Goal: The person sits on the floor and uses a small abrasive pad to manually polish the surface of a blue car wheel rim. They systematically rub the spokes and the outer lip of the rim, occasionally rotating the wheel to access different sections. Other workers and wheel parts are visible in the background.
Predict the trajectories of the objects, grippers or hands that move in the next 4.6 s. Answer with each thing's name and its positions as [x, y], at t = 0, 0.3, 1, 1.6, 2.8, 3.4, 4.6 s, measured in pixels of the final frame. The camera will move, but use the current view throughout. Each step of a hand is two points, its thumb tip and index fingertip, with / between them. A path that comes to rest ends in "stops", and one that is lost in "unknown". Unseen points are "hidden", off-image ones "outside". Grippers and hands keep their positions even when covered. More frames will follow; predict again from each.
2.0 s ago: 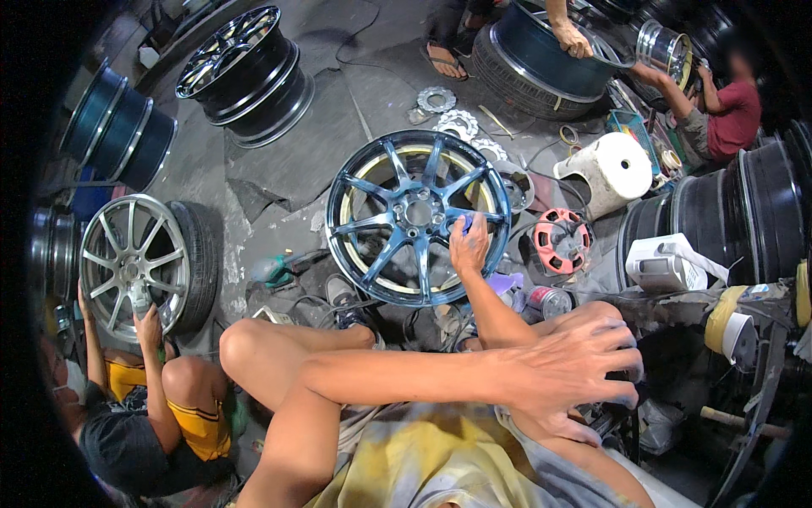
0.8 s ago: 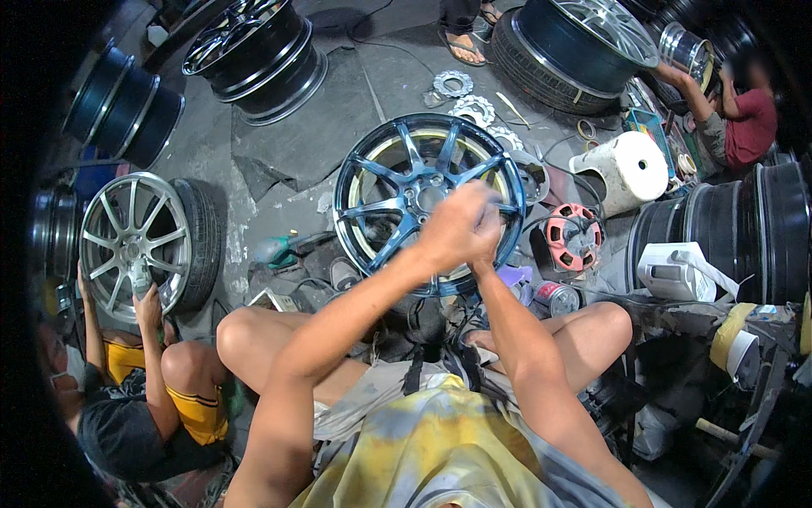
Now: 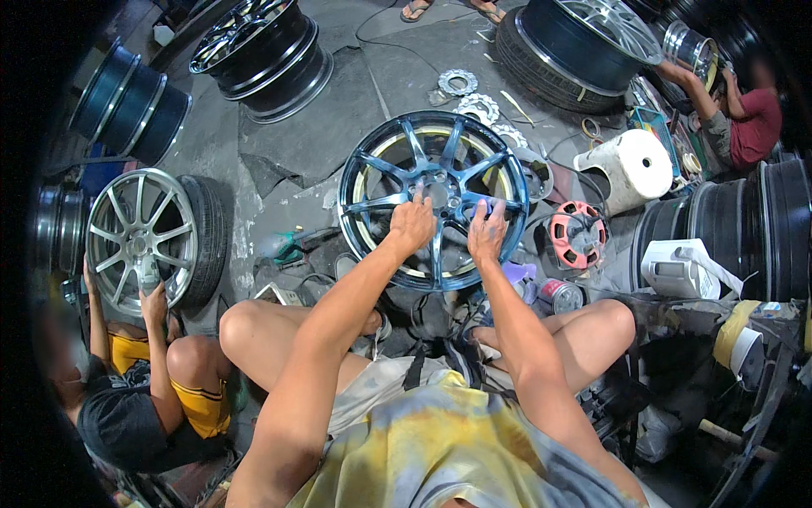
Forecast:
small blue-purple abrasive pad: [490, 204] [487, 204] [487, 205] [488, 205] [437, 201] [436, 201] [435, 184]
left hand: [433, 217]/[423, 206] [426, 213]/[418, 203] [424, 223]/[415, 216] [392, 185]/[381, 187] [402, 188]/[383, 210] stops
right hand: [483, 201]/[488, 205] [480, 201]/[485, 204] [479, 201]/[483, 205] [479, 203]/[484, 207] [424, 198]/[426, 196] stops

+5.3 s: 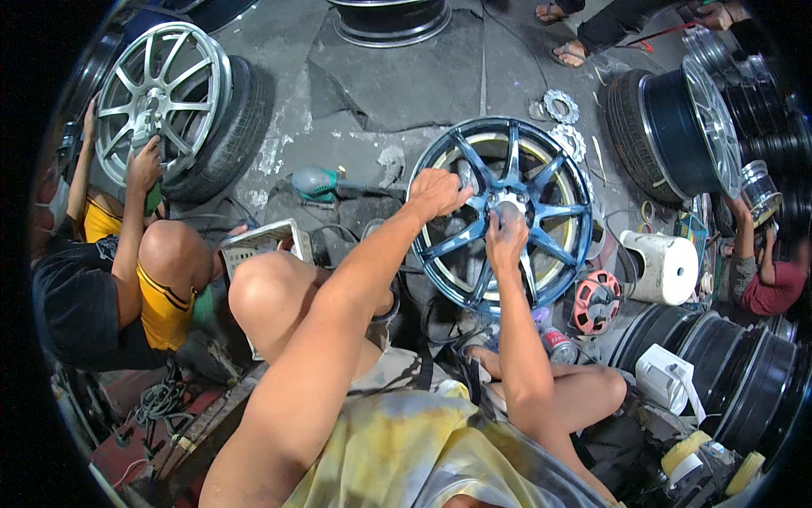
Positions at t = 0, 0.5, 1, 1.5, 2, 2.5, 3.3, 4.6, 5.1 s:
small blue-purple abrasive pad: [506, 216] [508, 207] [508, 197] [507, 199] [510, 200] [508, 213] hidden [685, 343] [666, 305]
left hand: [471, 187]/[446, 192] [474, 187]/[448, 191] [474, 186]/[449, 189] [472, 186]/[447, 189] [471, 187]/[447, 190] [473, 184]/[446, 188] [551, 303]/[535, 297] [547, 266]/[512, 240] [489, 231]/[465, 197]
right hand: [497, 206]/[500, 204] [498, 204]/[501, 203] [497, 202]/[499, 201] [497, 203]/[499, 203] [500, 198]/[504, 198] [506, 215]/[509, 214] outside [686, 336]/[688, 338] [666, 304]/[665, 302]

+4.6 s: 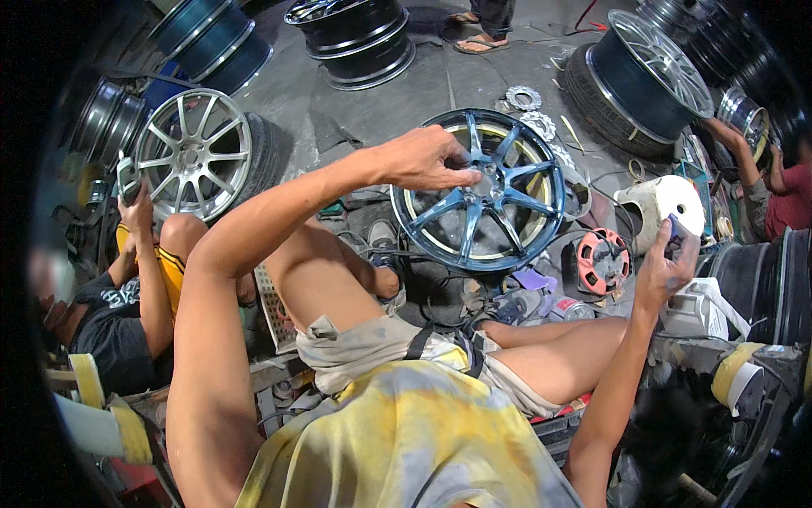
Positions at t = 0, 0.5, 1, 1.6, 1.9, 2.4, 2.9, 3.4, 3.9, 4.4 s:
small blue-purple abrasive pad: [674, 232] [641, 209] [611, 200] [586, 197] [585, 205] [570, 212] [574, 209] [580, 221] stops
left hand: [479, 178]/[454, 175] [459, 199]/[438, 181] [488, 214]/[470, 183] [476, 209]/[461, 186] [464, 187]/[440, 184] [474, 215]/[464, 178] [516, 221]/[500, 185] [474, 221]/[474, 211] [473, 241]/[473, 213] [452, 307]/[454, 275]
right hand: [669, 223]/[674, 227] [638, 205]/[642, 210] [603, 200]/[609, 204] [579, 198]/[587, 200] [582, 204]/[589, 206] [565, 207]/[573, 208] [568, 206]/[578, 207] [575, 221]/[586, 220] stops

